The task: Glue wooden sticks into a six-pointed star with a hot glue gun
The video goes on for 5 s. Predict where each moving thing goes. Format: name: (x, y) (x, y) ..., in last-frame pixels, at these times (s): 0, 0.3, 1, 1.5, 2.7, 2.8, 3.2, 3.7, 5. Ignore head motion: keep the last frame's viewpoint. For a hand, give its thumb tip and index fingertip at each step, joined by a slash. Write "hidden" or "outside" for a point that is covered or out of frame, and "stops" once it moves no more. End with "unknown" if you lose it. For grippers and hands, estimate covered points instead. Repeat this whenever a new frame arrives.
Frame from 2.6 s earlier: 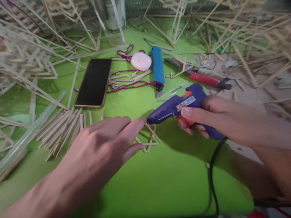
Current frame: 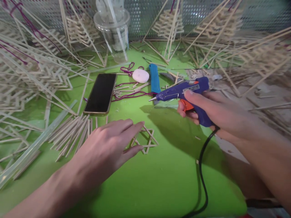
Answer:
blue hot glue gun: (190, 91) (188, 91) (182, 107) (182, 108) (186, 92) (185, 93) (183, 100) stops
left hand: (140, 144)/(142, 124) (140, 143)/(142, 123) (140, 143)/(142, 124) (140, 143)/(143, 124) (139, 143)/(142, 124) (140, 143)/(143, 124) (141, 143)/(143, 124) (141, 144)/(143, 124) (135, 144)/(146, 131)
right hand: (179, 91)/(181, 110) (178, 92)/(180, 110) (175, 119)/(185, 131) (175, 119)/(185, 132) (175, 101)/(188, 110) (176, 103)/(194, 113) (179, 103)/(199, 109) (154, 142)/(145, 131) (151, 142)/(149, 137)

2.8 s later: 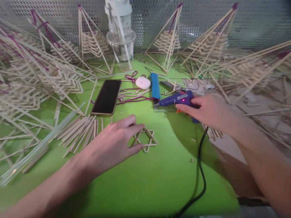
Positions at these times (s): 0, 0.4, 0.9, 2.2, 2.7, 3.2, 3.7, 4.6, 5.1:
blue hot glue gun: (181, 99) (180, 105) stops
small six-pointed wooden stick star: (145, 139) (145, 138) (145, 139) (144, 139) (144, 138) (146, 136) (152, 133) (150, 137) (151, 133)
left hand: (141, 143)/(144, 126) (142, 143)/(144, 125) (143, 143)/(145, 125) (137, 143)/(147, 132) (138, 144)/(146, 131) (135, 143)/(153, 124) (144, 134)/(152, 137) (142, 134)/(147, 141) (145, 129)/(144, 129)
right hand: (174, 107)/(190, 116) (177, 108)/(194, 113) (155, 142)/(146, 132) (152, 142)/(149, 138) (152, 142)/(152, 128) (155, 134)/(158, 136) (162, 136)/(161, 138) (158, 140)/(159, 133) (153, 136)/(164, 147)

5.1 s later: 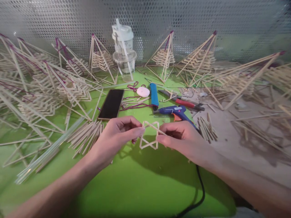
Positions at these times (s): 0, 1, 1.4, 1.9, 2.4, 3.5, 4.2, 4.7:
blue hot glue gun: (176, 111) (176, 111) (176, 111) (176, 111) (176, 111) (176, 111) (172, 109) (167, 113)
small six-pointed wooden stick star: (150, 135) (151, 130) (150, 130) (151, 131) (156, 145) (150, 137) (137, 122) (160, 137)
left hand: (145, 131)/(144, 131) (155, 143)/(153, 147) (156, 141)/(156, 146) (157, 145)/(158, 148) (156, 155)/(149, 162) (141, 127)/(143, 144) (126, 108)/(132, 124) (140, 143)/(137, 155)
right hand: (152, 137)/(162, 147) (156, 131)/(161, 138) (153, 138)/(157, 142) (152, 140)/(160, 146) (159, 127)/(163, 139) (171, 119)/(188, 119) (171, 110)/(186, 114) (158, 130)/(162, 134)

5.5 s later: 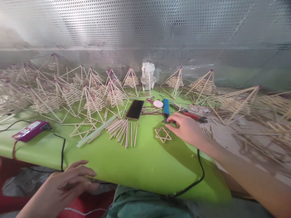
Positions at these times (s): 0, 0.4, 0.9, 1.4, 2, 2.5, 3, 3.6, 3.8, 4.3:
small six-pointed wooden stick star: (163, 134) (163, 134) (163, 134) (164, 134) (170, 127) (167, 127) stops
left hand: (90, 175)/(88, 184) (118, 132)/(120, 128) (115, 134)/(119, 130) (119, 134)/(121, 131) (170, 125)/(167, 124) (163, 119)/(162, 126) (165, 138)/(171, 113) (164, 138)/(168, 118) (164, 137)/(169, 118) (168, 140)/(166, 120)
right hand: (166, 125)/(168, 125) (176, 122)/(175, 124) (178, 122)/(177, 125) (160, 142)/(158, 130) (167, 121)/(165, 131) (167, 129)/(171, 133) (170, 127)/(171, 133) (172, 124)/(172, 125) (173, 123)/(173, 125) (174, 123)/(174, 126)

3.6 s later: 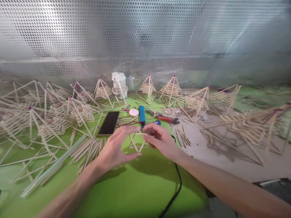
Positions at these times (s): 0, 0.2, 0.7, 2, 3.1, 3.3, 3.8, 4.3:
left hand: (138, 151)/(138, 130) (139, 151)/(139, 130) (142, 154)/(138, 131) (135, 134)/(143, 147) (132, 135)/(136, 148) (133, 135)/(137, 148) (132, 136)/(135, 150) (132, 135)/(137, 148)
right hand: (141, 136)/(143, 136) (142, 135)/(145, 136) (143, 136)/(145, 137) (141, 139)/(142, 147) (141, 139)/(135, 142) stops

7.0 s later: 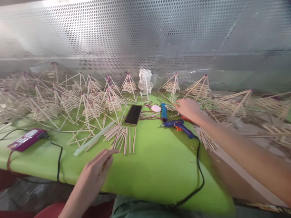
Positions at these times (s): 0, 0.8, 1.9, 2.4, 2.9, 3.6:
left hand: (112, 158)/(118, 154) (112, 142)/(110, 148) (91, 145)/(93, 148) (94, 147)/(92, 152) (95, 146)/(91, 153) (98, 135)/(101, 137)
right hand: (174, 106)/(177, 105) (174, 124)/(180, 131) (178, 124)/(178, 126) (178, 124)/(178, 127) stops

